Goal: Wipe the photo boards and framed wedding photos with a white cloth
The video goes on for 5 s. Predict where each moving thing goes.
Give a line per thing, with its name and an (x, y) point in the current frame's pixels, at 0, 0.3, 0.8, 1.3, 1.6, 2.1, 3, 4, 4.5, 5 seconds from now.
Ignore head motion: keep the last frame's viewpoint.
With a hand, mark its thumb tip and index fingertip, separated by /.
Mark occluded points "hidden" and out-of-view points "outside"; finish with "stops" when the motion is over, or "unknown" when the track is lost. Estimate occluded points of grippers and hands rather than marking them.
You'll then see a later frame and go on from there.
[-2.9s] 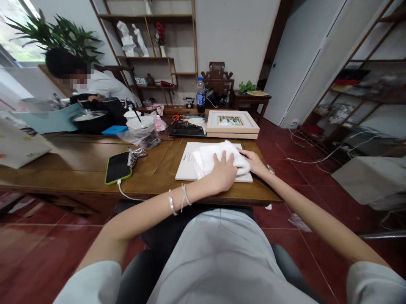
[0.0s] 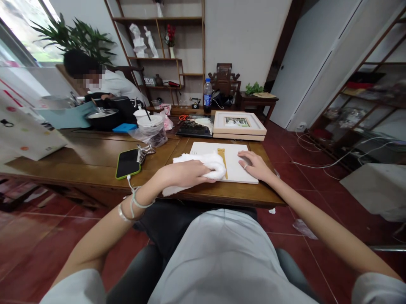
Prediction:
white cloth: (197, 170) (203, 154) (211, 149) (219, 168) (217, 144) (223, 163) (234, 146) (194, 166) (197, 146) (204, 153)
left hand: (216, 179)/(207, 181) (217, 166)/(218, 166) (223, 160)/(225, 159) (231, 184)/(232, 180) (234, 151)/(231, 147) (233, 179)/(236, 175) (252, 145)/(245, 145) (209, 179)/(208, 182) (211, 153)/(213, 150) (216, 166)/(215, 164)

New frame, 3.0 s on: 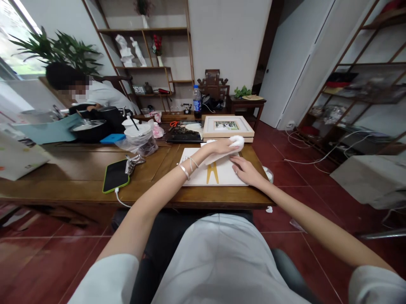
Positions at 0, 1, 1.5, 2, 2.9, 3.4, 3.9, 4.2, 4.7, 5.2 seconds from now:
white cloth: (223, 149) (183, 172) (187, 151) (194, 159) (202, 158) (206, 176) (206, 152) (212, 161) (221, 179) (215, 149)
left hand: (239, 147)/(234, 148) (198, 185)/(198, 187) (201, 157)/(203, 154) (206, 171)/(205, 168) (215, 173)/(218, 167) (221, 196)/(219, 189) (224, 161)/(223, 156) (227, 177)/(228, 173) (240, 200)/(236, 193) (234, 157)/(228, 157)

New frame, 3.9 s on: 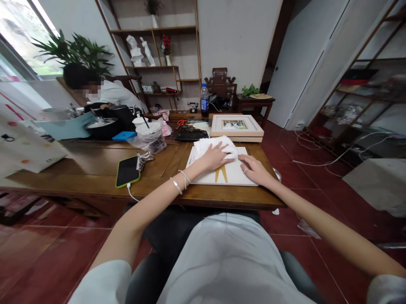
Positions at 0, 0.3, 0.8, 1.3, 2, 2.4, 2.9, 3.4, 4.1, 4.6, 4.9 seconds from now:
white cloth: (214, 151) (220, 160) (230, 179) (224, 149) (202, 148) (194, 161) (199, 155) (199, 156) (206, 159) (210, 159) (221, 177)
left hand: (233, 161)/(232, 156) (236, 177)/(236, 174) (249, 201)/(245, 194) (243, 157)/(236, 157) (214, 154)/(214, 153) (206, 174)/(203, 176) (212, 166)/(209, 166) (213, 167)/(214, 164) (222, 169)/(222, 169) (226, 171)/(229, 168) (236, 198)/(239, 195)

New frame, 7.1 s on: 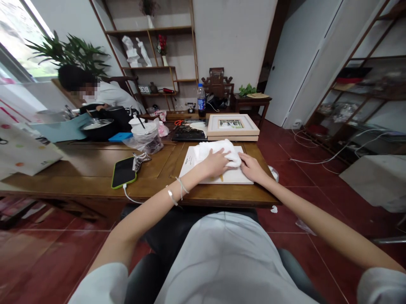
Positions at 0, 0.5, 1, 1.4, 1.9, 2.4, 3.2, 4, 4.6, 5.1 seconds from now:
white cloth: (216, 155) (221, 168) (226, 148) (193, 149) (186, 174) (198, 150) (206, 150) (208, 170) (209, 150) (218, 174)
left hand: (234, 168)/(235, 164) (229, 181)/(233, 180) (244, 150)/(238, 149) (207, 150)/(203, 150) (200, 188)/(199, 189) (212, 159)/(213, 156) (214, 160)/(217, 156) (210, 184)/(219, 181) (219, 158)/(224, 156) (224, 190)/(231, 187)

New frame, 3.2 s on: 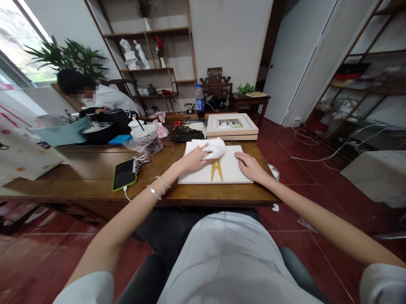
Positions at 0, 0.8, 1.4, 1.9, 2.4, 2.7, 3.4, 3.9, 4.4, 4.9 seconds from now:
white cloth: (205, 150) (208, 170) (208, 151) (217, 174) (215, 152) (220, 173) (222, 149) (203, 149) (186, 172) (196, 149)
left hand: (213, 160)/(216, 156) (210, 184)/(219, 180) (218, 158)/(223, 156) (224, 190)/(230, 186) (230, 163)/(233, 156) (231, 190)/(233, 186) (240, 150)/(236, 150) (216, 147)/(213, 150) (201, 180)/(193, 186) (212, 156)/(211, 153)

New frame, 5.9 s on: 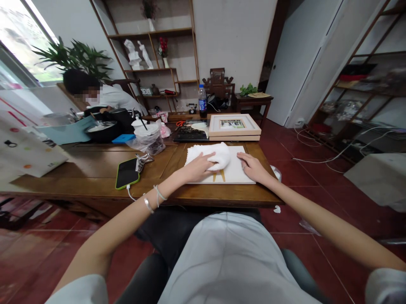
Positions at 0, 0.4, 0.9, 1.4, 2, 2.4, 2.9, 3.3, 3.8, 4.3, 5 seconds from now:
white cloth: (208, 157) (208, 147) (218, 177) (216, 151) (221, 161) (221, 174) (230, 147) (211, 149) (192, 161) (194, 157) (204, 172)
left hand: (217, 172)/(218, 171) (220, 157)/(221, 154) (225, 196)/(232, 191) (231, 160)/(229, 158) (231, 175)/(235, 171) (231, 190)/(235, 190) (245, 148)/(239, 150) (224, 149)/(222, 148) (201, 170)/(200, 171) (205, 167)/(205, 168) (208, 188)/(216, 184)

